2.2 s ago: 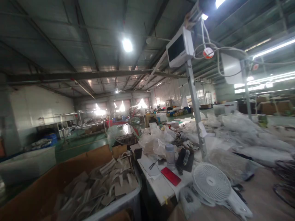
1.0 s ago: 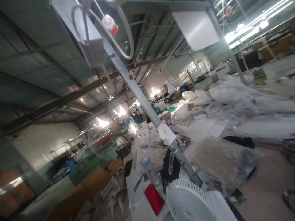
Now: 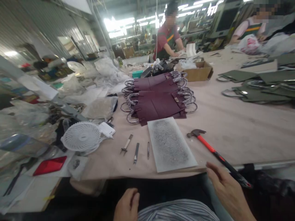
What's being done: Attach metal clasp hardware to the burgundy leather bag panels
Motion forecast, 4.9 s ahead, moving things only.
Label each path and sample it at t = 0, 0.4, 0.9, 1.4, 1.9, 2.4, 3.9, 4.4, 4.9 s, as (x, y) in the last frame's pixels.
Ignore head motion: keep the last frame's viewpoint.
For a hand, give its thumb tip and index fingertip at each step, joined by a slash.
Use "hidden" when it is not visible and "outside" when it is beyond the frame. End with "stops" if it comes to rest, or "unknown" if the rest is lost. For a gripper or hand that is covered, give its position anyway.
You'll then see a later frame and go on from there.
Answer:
burgundy leather bag panel with handles: (160, 106) (160, 106) (160, 106) (160, 106) (160, 106) (160, 106) (163, 107) (158, 100) (148, 113)
worn white punching board: (171, 144) (167, 143) (163, 143) (163, 143) (164, 144) (165, 143) (161, 144) (163, 145) (170, 166)
left hand: (140, 187)/(142, 186) (155, 160)/(154, 153) (152, 160)/(152, 152) (151, 156)/(150, 146) (150, 179)/(152, 168) (134, 171)/(134, 162) (134, 116)/(133, 117) (128, 99)/(128, 99) (91, 29)/(93, 45)
right hand: (206, 168)/(204, 165) (180, 147)/(184, 146) (177, 148)/(181, 146) (179, 148)/(182, 146) (177, 148)/(182, 146) (178, 148)/(181, 147) (175, 148)/(178, 147) (177, 148)/(180, 145) (176, 140)/(172, 138)

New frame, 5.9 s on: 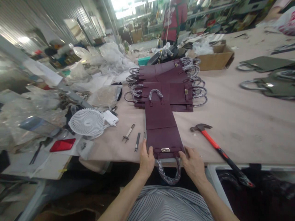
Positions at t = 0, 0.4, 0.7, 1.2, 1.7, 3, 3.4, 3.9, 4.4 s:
burgundy leather bag panel with handles: (161, 127) (164, 126) (165, 126) (164, 125) (166, 125) (162, 122) (162, 121) (164, 121) (165, 122)
two-pronged metal punch: (129, 133) (129, 133) (129, 133) (129, 133) (129, 131) (143, 145) (142, 142) (146, 143) (149, 144)
left hand: (149, 148)/(146, 139) (152, 145)/(149, 136) (153, 145)/(153, 137) (152, 148)/(153, 139) (128, 135)/(125, 134) (150, 146)/(149, 144) (149, 144)/(148, 143) (152, 144)/(151, 143) (154, 145)/(154, 143)
right hand: (181, 151)/(182, 147) (184, 150)/(184, 147) (185, 149)/(186, 144) (185, 148)/(185, 142) (184, 147)/(186, 142) (163, 148)/(162, 138) stops

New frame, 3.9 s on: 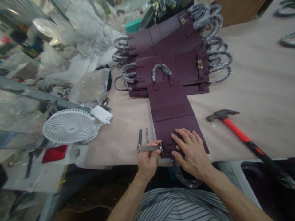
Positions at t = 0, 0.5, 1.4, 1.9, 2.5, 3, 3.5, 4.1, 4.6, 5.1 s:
burgundy leather bag panel with handles: (173, 117) (174, 119) (174, 124) stops
claw hammer with red and black handle: (244, 139) (244, 139) (243, 137) (243, 154) (248, 175) (287, 179) (255, 178) (219, 174) (238, 156) (252, 143)
two-pronged metal punch: (150, 148) (155, 149) (157, 149) (163, 149) (165, 145) (160, 143) (164, 144) (166, 148) stops
left hand: (158, 149)/(158, 146) (162, 150)/(161, 147) (162, 149)/(163, 147) (165, 150)/(167, 147) (166, 151)/(169, 148) (164, 149)/(167, 146) (165, 150)/(168, 147) (166, 150)/(170, 147) stops
right hand: (174, 150)/(171, 136) (174, 149)/(172, 136) (247, 144)/(251, 142) (243, 151)/(238, 158) (253, 206)/(253, 199) outside/(291, 213) (258, 199)/(262, 205) (227, 193)/(232, 190) unknown

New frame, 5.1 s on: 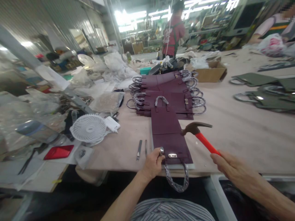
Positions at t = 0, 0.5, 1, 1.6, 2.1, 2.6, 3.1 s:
claw hammer with red and black handle: (214, 152) (211, 158) stops
two-pronged metal punch: (162, 152) (161, 153) (150, 148) (175, 148) (176, 148) (176, 148) (182, 153)
left hand: (161, 156)/(165, 154) (161, 156)/(164, 154) (159, 150)/(158, 149) (182, 152)/(181, 150) (182, 153)/(183, 150) (183, 152)/(184, 151) (186, 155)/(187, 154)
right hand: (210, 156)/(216, 165) (185, 157)/(186, 147) (182, 160)/(186, 148) (192, 164)/(192, 157) (193, 164)/(192, 157) (200, 167)/(197, 161) (214, 165)/(217, 162)

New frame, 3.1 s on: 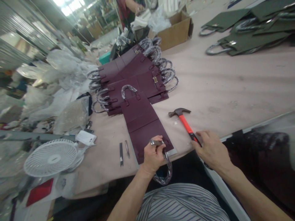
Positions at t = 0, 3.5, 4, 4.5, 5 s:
claw hammer with red and black handle: (191, 133) hidden hidden (194, 124) (194, 124)
two-pronged metal punch: (157, 143) hidden hidden (100, 159) (103, 164)

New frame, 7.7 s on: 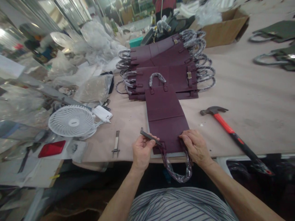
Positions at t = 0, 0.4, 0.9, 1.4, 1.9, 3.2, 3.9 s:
flat dark steel chisel punch: (150, 137) (160, 144) (159, 144) (159, 145) (160, 145) (163, 144) (162, 147)
left hand: (154, 139)/(150, 136) (163, 144)/(163, 141) (163, 144)/(164, 141) (164, 144)/(165, 141) (165, 144)/(167, 142) (167, 144)/(171, 142) (168, 146)/(170, 144)
right hand: (184, 136)/(180, 139) (185, 135)/(180, 139) (185, 135)/(180, 138) (184, 135)/(180, 138) (183, 135)/(180, 138) (229, 136)/(236, 133) (229, 136)/(236, 133)

